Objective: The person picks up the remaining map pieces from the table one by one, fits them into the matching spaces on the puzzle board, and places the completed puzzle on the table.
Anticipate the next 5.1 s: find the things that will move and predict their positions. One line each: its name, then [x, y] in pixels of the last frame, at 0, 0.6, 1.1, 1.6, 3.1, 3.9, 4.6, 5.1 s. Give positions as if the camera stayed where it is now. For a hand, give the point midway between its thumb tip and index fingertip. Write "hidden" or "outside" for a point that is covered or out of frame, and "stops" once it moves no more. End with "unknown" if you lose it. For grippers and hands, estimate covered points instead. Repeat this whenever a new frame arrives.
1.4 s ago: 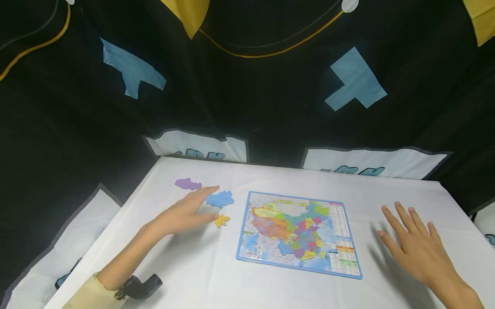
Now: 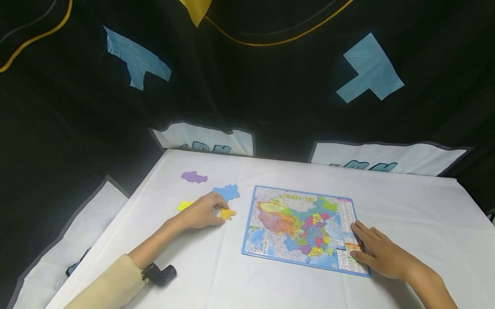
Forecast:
orange map puzzle piece: [227, 214] [252, 214] [278, 224] [285, 227] [295, 229] stops
left hand: [220, 215] [244, 215] [271, 225] [278, 227] [288, 230] [288, 231] [293, 229] [293, 230]
right hand: [343, 238] [341, 238] [331, 235] unknown

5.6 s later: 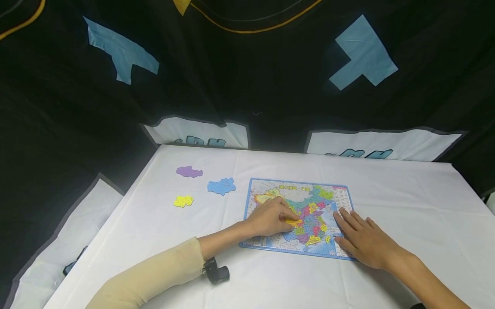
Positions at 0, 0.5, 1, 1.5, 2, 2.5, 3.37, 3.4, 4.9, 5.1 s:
left hand: [290, 223] [289, 223] [289, 224] [291, 224] [291, 224] [287, 222] [232, 188] [229, 187] [177, 200] [178, 199]

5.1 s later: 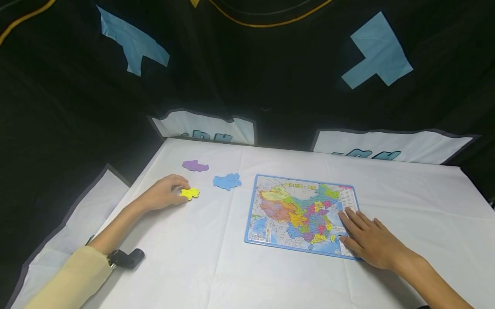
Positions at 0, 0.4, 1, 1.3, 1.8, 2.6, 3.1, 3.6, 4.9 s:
yellow map puzzle piece: [189, 193] [199, 191] [231, 193] [250, 197] [275, 203] [288, 206] stops
left hand: [184, 193] [193, 192] [225, 194] [242, 197] [267, 202] [280, 206] stops

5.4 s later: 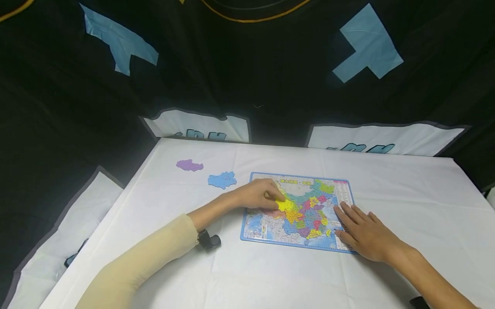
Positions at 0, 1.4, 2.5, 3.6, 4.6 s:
blue map puzzle piece: [222, 179] [223, 180] [232, 181] [255, 184] [269, 188]
left hand: [274, 203] [212, 180] [222, 182] [245, 186] [258, 190]

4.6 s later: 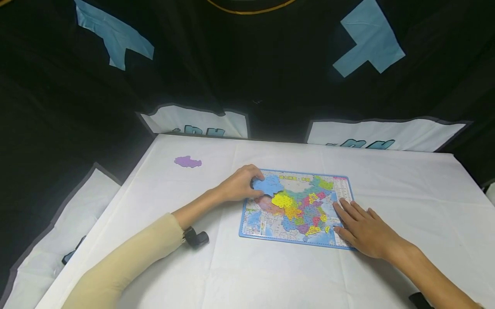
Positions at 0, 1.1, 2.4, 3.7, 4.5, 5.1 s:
left hand: [257, 187] [258, 186] [258, 189] [241, 177] [180, 159] [179, 161]

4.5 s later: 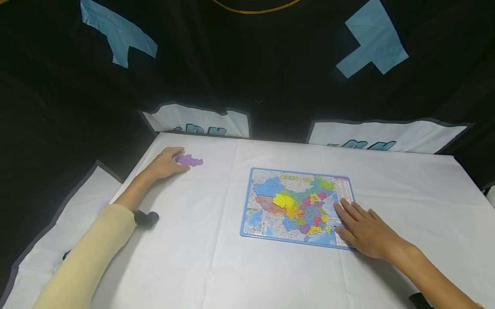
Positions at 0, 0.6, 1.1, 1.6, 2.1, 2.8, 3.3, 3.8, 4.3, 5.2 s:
purple map puzzle piece: [189, 160] [188, 161] [213, 165] [251, 185] [267, 200] [270, 203] stops
left hand: [182, 158] [180, 160] [205, 164] [241, 185] [257, 199] [261, 203] [261, 204] [261, 205] [262, 204] [266, 205]

